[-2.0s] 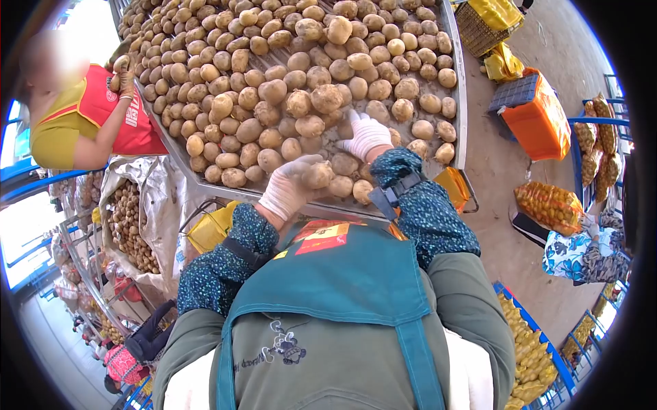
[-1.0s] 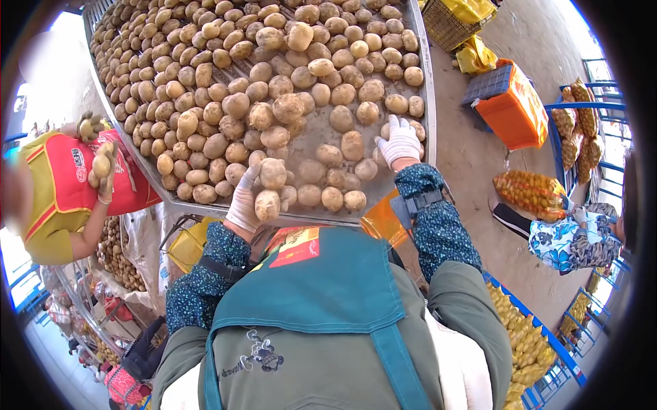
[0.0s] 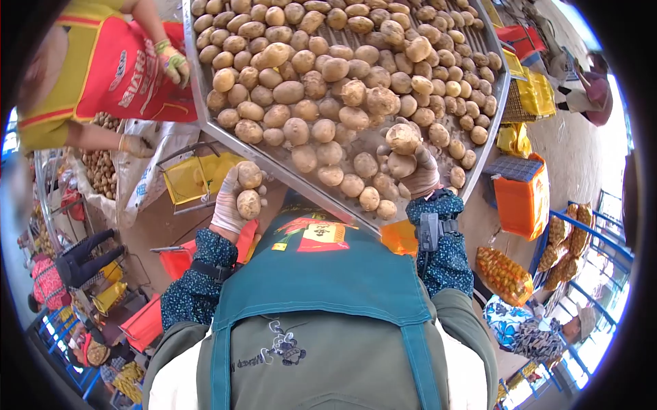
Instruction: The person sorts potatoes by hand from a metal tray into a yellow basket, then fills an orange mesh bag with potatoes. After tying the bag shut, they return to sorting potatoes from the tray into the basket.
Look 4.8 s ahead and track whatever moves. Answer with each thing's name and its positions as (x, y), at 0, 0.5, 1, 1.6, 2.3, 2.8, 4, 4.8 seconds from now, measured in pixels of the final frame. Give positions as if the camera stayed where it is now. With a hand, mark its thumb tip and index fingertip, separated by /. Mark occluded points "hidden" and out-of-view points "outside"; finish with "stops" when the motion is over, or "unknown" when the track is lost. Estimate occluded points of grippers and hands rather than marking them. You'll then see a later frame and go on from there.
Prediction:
pair of potatoes: (248, 190) (193, 195) (177, 181) hidden hidden hidden hidden hidden
pair of rough potatoes: (402, 150) (375, 145) (402, 133) hidden hidden hidden hidden hidden
oval potato: hidden hidden hidden (238, 100) (241, 101) (241, 123) (219, 185) hidden
handful of potatoes: hidden hidden hidden (313, 162) (304, 160) (304, 145) (227, 165) hidden
left hand: (229, 167)/(252, 167) (179, 183)/(188, 183) (216, 136)/(214, 125) (252, 107)/(252, 106) (255, 113)/(248, 107) (234, 113)/(251, 112) (203, 166)/(217, 159) (170, 192)/(163, 193)
right hand: (423, 151)/(395, 121) (369, 156)/(376, 125) (399, 134)/(402, 122) (305, 147)/(310, 122) (308, 168)/(302, 147) (312, 146)/(294, 131) (224, 177)/(228, 156) (254, 173)/(245, 160)

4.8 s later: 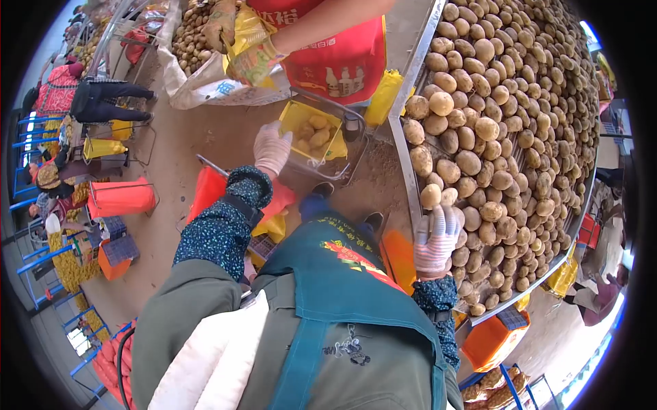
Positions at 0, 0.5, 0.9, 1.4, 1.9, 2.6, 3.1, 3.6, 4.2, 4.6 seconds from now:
yellow mesh bag: (311, 131) (313, 131) (311, 133) (316, 135) (304, 156) (337, 163) (376, 212) (344, 297) (296, 302) (288, 295)
left hand: (290, 133)/(278, 124) (292, 123)/(290, 123) (290, 127)/(289, 130) (291, 130)/(290, 131) (292, 146)/(292, 150) (327, 164)/(331, 169) (359, 201)/(364, 197) (340, 300)/(338, 301) (302, 300)/(299, 300) (270, 283)/(267, 283)
right hand: (428, 218)/(435, 204) (365, 113)/(358, 117) (366, 120)/(357, 122) (371, 122)/(373, 115) (342, 203)/(333, 181) (327, 228)/(320, 230) (317, 283)/(314, 280) (319, 290)/(313, 290) (272, 305)/(269, 301) (268, 305)/(267, 302)

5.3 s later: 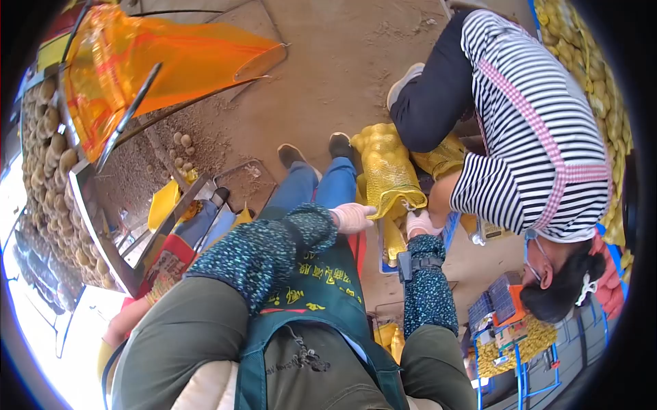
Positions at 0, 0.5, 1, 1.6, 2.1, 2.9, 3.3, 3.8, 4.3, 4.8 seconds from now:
yellow mesh bag: (387, 172) (359, 199) hidden hidden hidden hidden hidden hidden hidden hidden
pair of smooth potatoes: hidden hidden hidden (95, 266) (100, 255) (111, 293) (176, 298) hidden hidden hidden
left hand: (369, 226)/(373, 215) (224, 242)/(228, 225) (139, 254)/(137, 241) (103, 265)/(104, 260) (101, 260)/(98, 259) (108, 299)/(103, 283) (173, 310)/(175, 299) (113, 287)/(114, 283) (79, 220)/(77, 218) (76, 217)/(74, 217)
right hand: (413, 212)/(422, 208) (381, 203)/(382, 199) (144, 145)/(148, 123) (61, 192)/(57, 186) (76, 246)/(73, 248) (103, 295)/(99, 288) (84, 245)/(85, 243) (62, 228)/(56, 230) (56, 188)/(52, 180) (65, 202)/(63, 206)

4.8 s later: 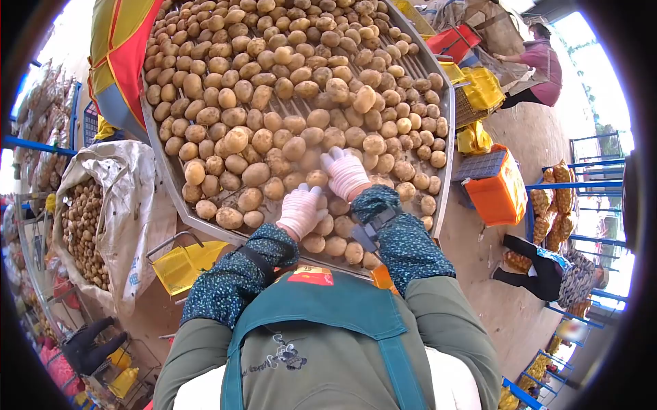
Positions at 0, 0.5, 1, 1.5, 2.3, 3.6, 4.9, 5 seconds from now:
pair of potatoes: (313, 197) (310, 199) (261, 238) (178, 270) hidden hidden hidden hidden
rough potato: (344, 157) (335, 163) (291, 187) hidden hidden hidden hidden hidden
round brown potato: hidden hidden hidden (296, 172) (324, 203) hidden hidden hidden
pale round potato: hidden hidden hidden (225, 219) (257, 206) hidden hidden hidden
pair of pale potatoes: hidden hidden hidden hidden hidden (187, 170) (169, 278) (177, 275)
left hand: (323, 212)/(316, 194) (308, 198)/(313, 183) (249, 216)/(273, 217) (160, 265)/(171, 261) (238, 199)/(256, 191) (196, 170)/(188, 158) (156, 273)/(162, 267) (163, 265)/(166, 266)
right hand: (333, 174)/(325, 154) (341, 158)/(335, 156) (288, 194)/(285, 183) (296, 183)/(291, 161) (325, 203)/(315, 197) (314, 242)/(311, 219) (310, 237)/(308, 219) (311, 237)/(308, 218)

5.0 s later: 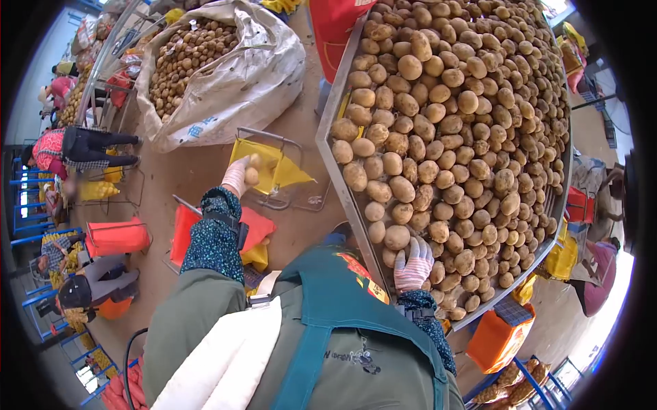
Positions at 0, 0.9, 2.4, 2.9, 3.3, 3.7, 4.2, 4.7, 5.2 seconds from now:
long knobbly potato: hidden (413, 86) (365, 207) (371, 209) (333, 234) (271, 216) hidden hidden hidden
large oval potato: hidden hidden hidden (401, 174) (355, 201) (263, 190) hidden hidden hidden
yellow oval potato: hidden hidden hidden (412, 211) (383, 226) (312, 201) hidden hidden hidden
handful of smooth potatoes: hidden hidden hidden hidden hidden hidden hidden (359, 95) (382, 85)
left hand: (250, 152)/(250, 154) (400, 78)/(407, 80) (363, 172)/(368, 176) (380, 163)/(394, 175) (339, 188)/(362, 196) (250, 186)/(268, 190) (274, 151)/(273, 144) (377, 106)/(368, 90) (393, 68)/(387, 68)
right hand: (401, 253)/(413, 239) (404, 254)/(416, 239) (436, 115)/(437, 108) (415, 177)/(405, 172) (393, 190)/(366, 192) (310, 184)/(306, 184) (372, 244)/(373, 231) (417, 285)/(427, 272) (451, 176)/(466, 158)

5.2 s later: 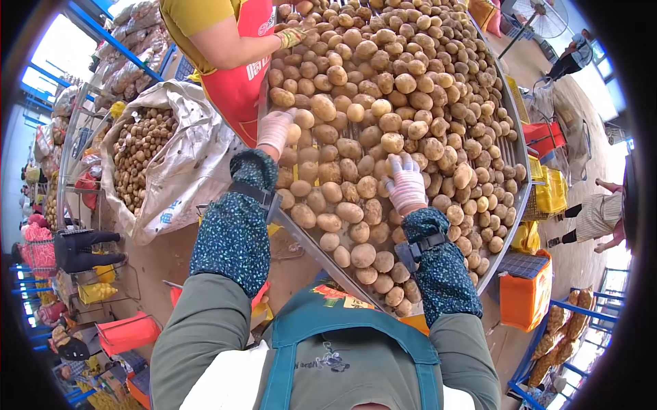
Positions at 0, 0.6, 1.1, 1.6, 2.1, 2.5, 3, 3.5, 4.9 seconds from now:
handful of smooth potatoes: (294, 127) (298, 155) (275, 248) (222, 242) hidden hidden hidden hidden hidden
rough brown potato: (398, 164) (383, 207) hidden hidden hidden hidden hidden hidden hidden
dirty round potato: hidden hidden hidden hidden (446, 292) (446, 292) (446, 292) (446, 292) (429, 302)
left hand: (296, 109)/(293, 110) (291, 136)/(310, 136) (254, 226)/(282, 221) (203, 237)/(214, 232) (325, 239)/(310, 217) (354, 258)/(352, 237) (356, 259)/(354, 240) stops
right hand: (387, 179)/(394, 156) (397, 192)/(378, 196) (287, 258)/(289, 227) (364, 293)/(358, 278) (412, 313)/(422, 298) (454, 309)/(460, 302) (414, 324)/(417, 317) (381, 333)/(384, 325) (436, 308)/(445, 299)

